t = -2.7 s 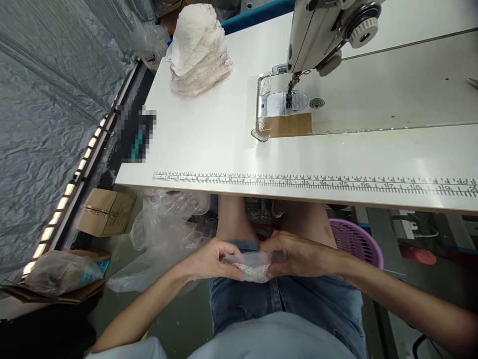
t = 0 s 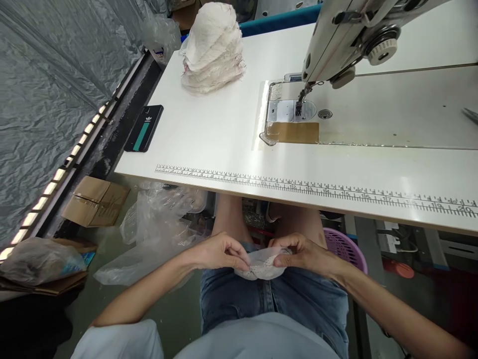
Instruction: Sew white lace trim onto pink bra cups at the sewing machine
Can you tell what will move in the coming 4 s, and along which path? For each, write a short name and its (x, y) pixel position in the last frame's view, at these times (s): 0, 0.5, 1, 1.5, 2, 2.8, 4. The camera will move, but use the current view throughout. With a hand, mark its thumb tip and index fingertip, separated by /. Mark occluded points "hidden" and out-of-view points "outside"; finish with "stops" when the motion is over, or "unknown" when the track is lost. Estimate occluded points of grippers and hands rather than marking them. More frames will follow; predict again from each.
left hand: (252, 269)/(254, 268) (253, 271)/(254, 267) (258, 271)/(263, 263) (253, 277)/(256, 269) (261, 270)/(259, 270) (260, 277)/(257, 271) (264, 274)/(259, 273)

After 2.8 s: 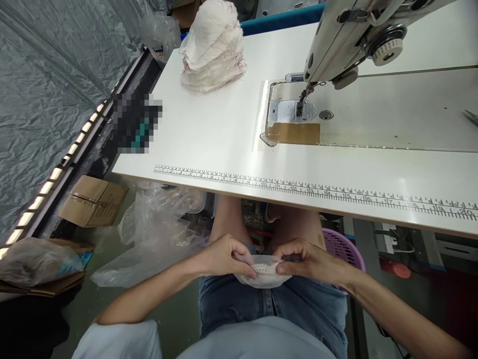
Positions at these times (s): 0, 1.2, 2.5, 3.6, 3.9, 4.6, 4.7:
sheer white lace cup piece: (265, 272) (264, 272) (273, 266) stops
left hand: (260, 280)/(257, 274) (264, 276)/(259, 275) (259, 273)/(261, 268) (266, 276)/(268, 266) (266, 281)/(268, 270) (268, 272)/(271, 268) (267, 268)/(270, 265)
right hand: (276, 272)/(271, 275) (271, 275)/(271, 274) (287, 262)/(288, 265) (289, 255)/(289, 258) (288, 258)/(289, 262) stops

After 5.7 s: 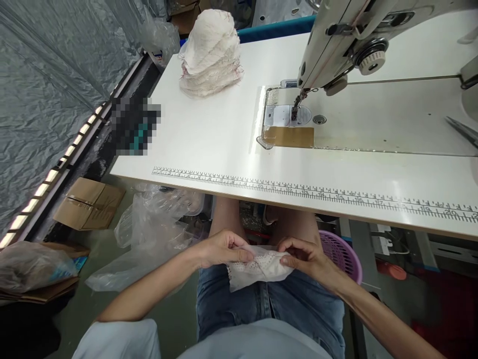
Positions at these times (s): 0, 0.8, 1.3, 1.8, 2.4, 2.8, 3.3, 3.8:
sheer white lace cup piece: (261, 267) (378, 223) (294, 202) (336, 175) (337, 168) (329, 172) (328, 177) (335, 173)
left hand: (258, 259)/(258, 261) (199, 114)/(189, 120) (329, 185)/(294, 183) (272, 177)/(281, 157) (318, 202)/(319, 198) (317, 202)/(315, 203) (308, 202)/(321, 201) (318, 203)/(322, 201)
right hand: (279, 257)/(279, 257) (352, 175)/(326, 159) (338, 228)/(321, 192) (350, 135)/(340, 131) (345, 189)/(339, 193) (347, 186)/(335, 193) (342, 187)/(342, 202) (394, 241)/(377, 237)

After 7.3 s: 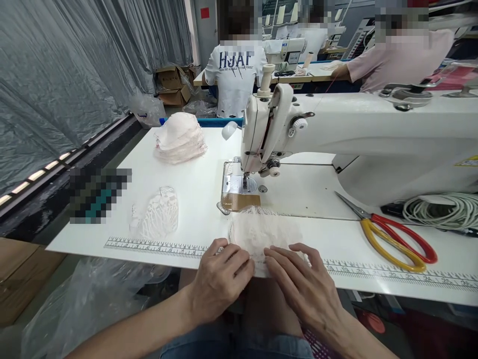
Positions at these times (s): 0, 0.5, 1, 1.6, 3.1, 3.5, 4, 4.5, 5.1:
sheer white lace cup piece: (264, 236) (263, 238) (263, 239) (265, 238) (243, 180) (243, 178) (246, 180) (245, 179) (239, 171)
left hand: (247, 262)/(253, 263) (246, 264)/(251, 266) (248, 268)/(251, 269) (261, 273)/(262, 261) (255, 206)/(244, 190) (249, 201)/(243, 192) (236, 193)/(236, 205) (233, 192)/(236, 200) (227, 178)/(232, 184)
right hand: (283, 270)/(263, 264) (284, 274)/(263, 267) (286, 277)/(263, 271) (289, 294)/(272, 271) unknown

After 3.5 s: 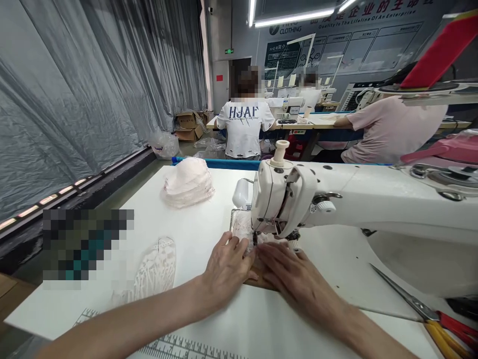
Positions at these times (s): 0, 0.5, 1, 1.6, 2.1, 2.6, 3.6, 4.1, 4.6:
sheer white lace cup piece: (252, 237) (256, 241) (256, 240) (247, 228) (220, 301) hidden hidden hidden hidden
sheer white lace cup piece: (149, 272) (149, 272) (149, 272) (149, 272) (149, 272) (149, 272) (149, 272) (145, 279) outside
left hand: (260, 269)/(253, 254) (244, 259)/(244, 275) (241, 256)/(244, 267) (234, 234)/(239, 241) (203, 331)/(206, 351) unknown
right hand: (270, 262)/(259, 254) (269, 275)/(265, 281) (268, 271)/(264, 273) (271, 264)/(264, 256) (236, 337)/(231, 326) unknown

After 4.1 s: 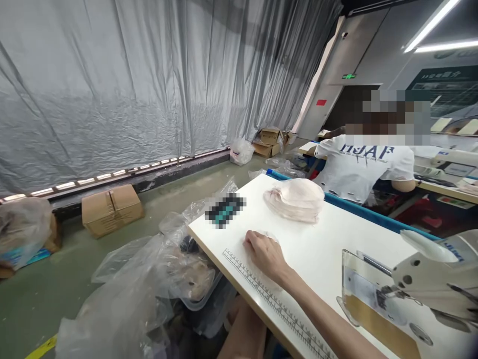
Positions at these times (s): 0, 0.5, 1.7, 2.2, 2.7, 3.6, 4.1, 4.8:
sheer white lace cup piece: (265, 257) outside outside outside outside outside outside outside
right hand: (245, 238)/(248, 245) outside outside outside outside outside outside outside

